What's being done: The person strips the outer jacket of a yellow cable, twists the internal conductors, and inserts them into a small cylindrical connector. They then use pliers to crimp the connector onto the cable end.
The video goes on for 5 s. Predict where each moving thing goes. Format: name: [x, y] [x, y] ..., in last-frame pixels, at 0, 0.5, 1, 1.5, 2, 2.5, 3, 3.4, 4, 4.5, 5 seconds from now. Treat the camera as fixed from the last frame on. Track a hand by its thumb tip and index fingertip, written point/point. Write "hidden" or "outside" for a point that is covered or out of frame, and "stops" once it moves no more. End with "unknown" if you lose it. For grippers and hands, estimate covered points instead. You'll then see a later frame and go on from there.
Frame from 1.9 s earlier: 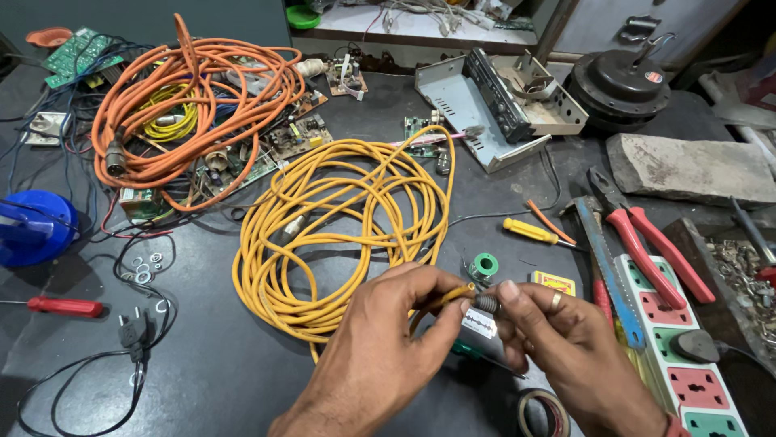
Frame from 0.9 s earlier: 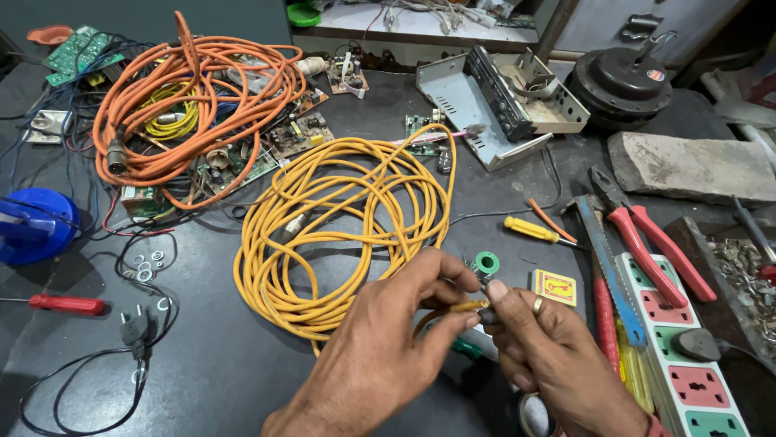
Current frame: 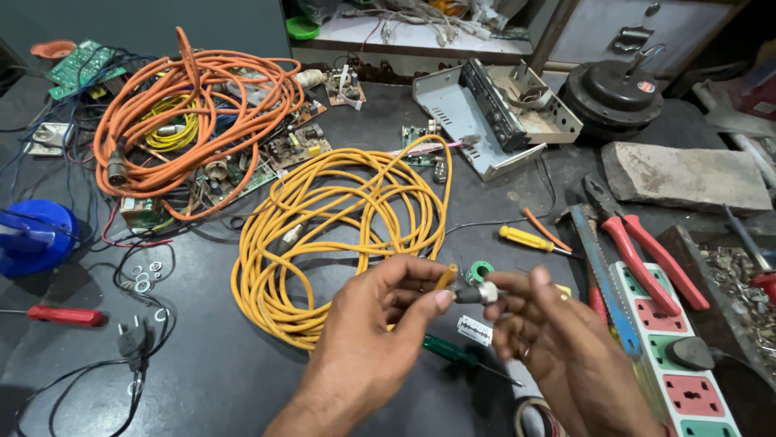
small cylindrical connector with ribbed boot: [478, 294] [477, 294] [478, 302] [461, 291] [457, 302] [460, 306] [459, 305] [461, 314] [498, 329] [487, 347] [496, 355]
left hand: [448, 297]/[451, 281] [442, 299]/[445, 283] [450, 302]/[456, 284] [436, 292]/[446, 269] [432, 299]/[447, 270] [449, 317]/[458, 284] [442, 321]/[450, 289] [428, 313]/[453, 282] [467, 310]/[478, 293] [450, 305]/[447, 269] [451, 290]/[448, 277]
right hand: [546, 280]/[493, 290] [503, 311]/[493, 283] [512, 295]/[491, 323] [499, 311]/[483, 285] [482, 330]/[486, 304] [484, 324]/[486, 304] [479, 330]/[481, 299] [473, 346]/[484, 281] [473, 336]/[477, 307] [464, 351]/[460, 328] [463, 343]/[463, 336]

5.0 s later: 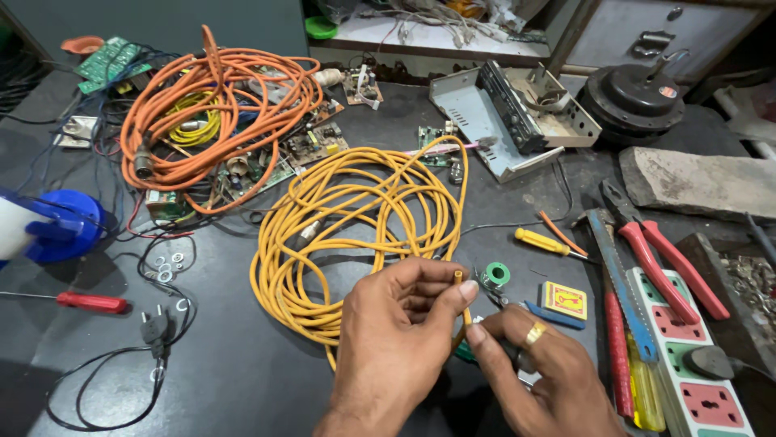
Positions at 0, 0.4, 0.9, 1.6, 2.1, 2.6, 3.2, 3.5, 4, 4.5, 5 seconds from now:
small cylindrical connector with ribbed boot: [512, 354] [491, 382] [530, 348] [495, 298] [495, 303] [513, 315] [512, 332] [452, 335] [452, 335] [447, 344] [449, 332]
green-handled screwdriver: [466, 351] [466, 351] [466, 351] [466, 351] [466, 351] [466, 351] [466, 351] [466, 351] [527, 288] [512, 303] [520, 302]
left hand: [469, 289]/[465, 276] [455, 276]/[449, 271] [483, 314]/[485, 320] [473, 285]/[471, 295] [479, 292]/[472, 295] [481, 301]/[474, 305] [492, 314]/[484, 304] [453, 310]/[436, 300] [435, 320]/[427, 313] [436, 323]/[427, 320] [457, 346]/[439, 307]
right hand: [478, 342]/[478, 336] [460, 363]/[466, 357] [539, 318]/[505, 328] [519, 320]/[495, 299] [529, 309]/[512, 335] [498, 333]/[495, 309] [530, 296]/[494, 344] [490, 342]/[496, 326] [515, 300]/[530, 268] [502, 314]/[511, 291] [498, 312]/[515, 292]

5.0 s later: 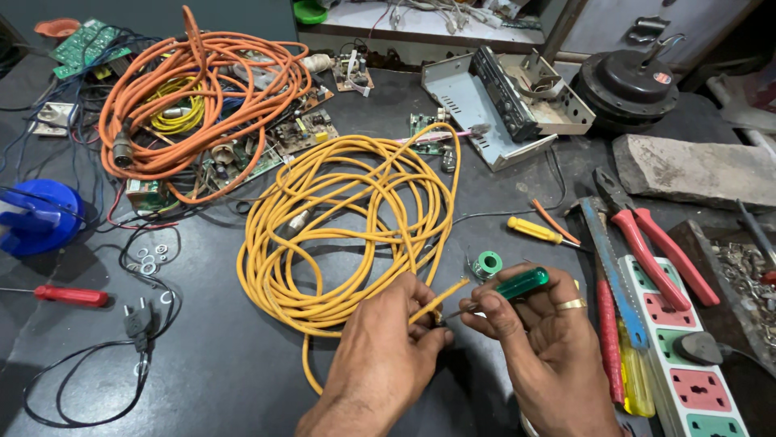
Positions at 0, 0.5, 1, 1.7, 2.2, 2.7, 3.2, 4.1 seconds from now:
green-handled screwdriver: [507, 290] [507, 294] [509, 292] [498, 296] [481, 310] [508, 304] [494, 316] [525, 312]
left hand: [447, 336]/[429, 298] [434, 332]/[429, 305] [436, 331]/[429, 307] [435, 335]/[432, 292] [438, 338]/[431, 314] [443, 335]/[432, 310] [440, 334]/[433, 309] [439, 338]/[433, 319]
right hand: [488, 302]/[505, 281] [488, 303]/[508, 281] [489, 301]/[507, 282] [476, 310]/[490, 288] [460, 328]/[475, 300] [485, 316]/[506, 291] [471, 326]/[494, 301] [494, 313]/[516, 292]

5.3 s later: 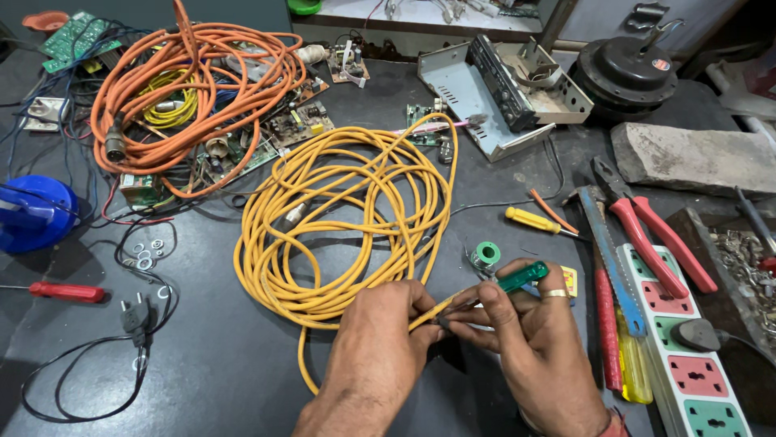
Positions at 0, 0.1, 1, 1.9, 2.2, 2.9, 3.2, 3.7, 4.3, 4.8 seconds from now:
small cylindrical connector with ribbed boot: [441, 320] [439, 321] [449, 294] [455, 297] [451, 301] [425, 279] [427, 283] [417, 285] [410, 284] [410, 282]
green-handled screwdriver: [509, 283] [503, 286] [477, 308] [464, 334] stops
blue-handled cutting pliers: [546, 289] [546, 289] [546, 289] [546, 289] [546, 289] [546, 289] [519, 286] [515, 292] [498, 303] [508, 304]
yellow matchbox: [563, 280] [563, 280] [563, 280] [563, 280] [563, 280] [563, 280] [563, 262] stops
left hand: [436, 335]/[429, 309] [438, 334]/[429, 305] [434, 278]/[437, 288] [445, 273]/[454, 295] [434, 274]/[450, 278] [409, 259]/[428, 271] [412, 263]/[434, 269] [406, 264]/[427, 268] [397, 262]/[412, 264] [397, 260]/[416, 260]
right hand: [493, 293]/[498, 274] [487, 297]/[491, 275] [481, 304]/[482, 283] [481, 308]/[481, 293] [474, 316]/[474, 307] [519, 324]/[535, 297] [509, 314]/[536, 281] [501, 328]/[490, 290] [499, 355]/[484, 293] [473, 321]/[483, 284]

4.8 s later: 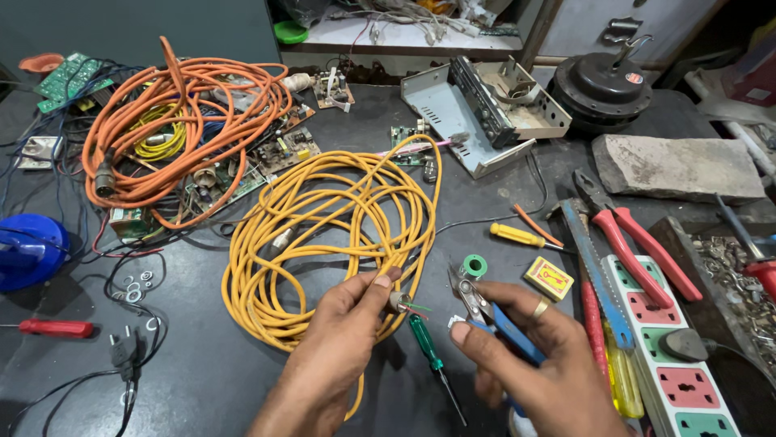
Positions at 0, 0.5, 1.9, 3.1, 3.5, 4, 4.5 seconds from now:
small cylindrical connector with ribbed boot: [399, 301] [391, 295] [391, 294] [418, 311] stops
blue-handled cutting pliers: [491, 322] [390, 385] [515, 314] [481, 330] [466, 344] [461, 342] [458, 348]
left hand: [384, 281]/[404, 279] [381, 276]/[397, 281] [381, 281]/[403, 276] [408, 290]/[428, 287] [412, 294]/[413, 288] [412, 286]/[404, 278] [407, 286]/[409, 278]
right hand: [460, 339]/[470, 300] [450, 370]/[482, 370] [515, 322]/[513, 299] [456, 332]/[471, 306] [438, 340]/[460, 318] [436, 338]/[461, 314] [433, 340]/[453, 319]

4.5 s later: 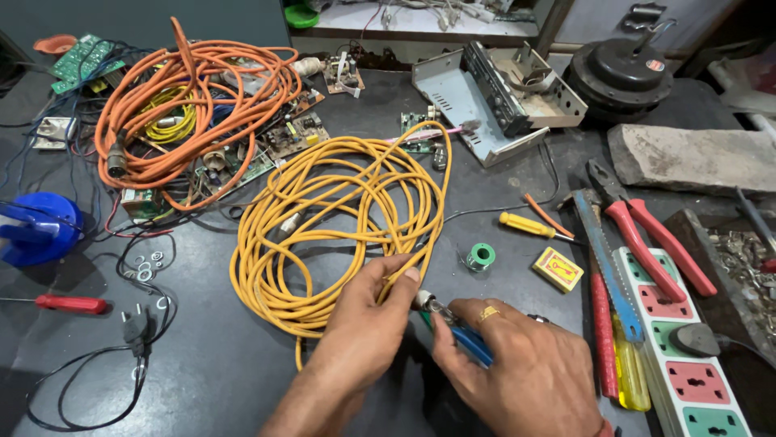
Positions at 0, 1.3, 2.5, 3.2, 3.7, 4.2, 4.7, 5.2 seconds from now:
small cylindrical connector with ribbed boot: [423, 300] [419, 295] [427, 308] [428, 305] [401, 289] [409, 293] [432, 298] [458, 289]
blue-handled cutting pliers: [462, 333] [484, 328] [478, 335] [479, 339] [522, 319] [478, 331] [478, 343] [478, 343]
left hand: [413, 271]/[415, 264] [409, 271]/[433, 271] [425, 280]/[418, 274] [414, 283]/[417, 272] [390, 265]/[414, 264] [396, 270]/[423, 270] [420, 277]/[442, 277] [408, 270]/[430, 272]
right hand: [437, 325]/[458, 305] [459, 328]/[480, 300] [453, 332]/[473, 310] [448, 335]/[468, 317] [497, 316]/[507, 305] [448, 331]/[473, 286] [452, 323]/[453, 299] [488, 303]/[478, 298]

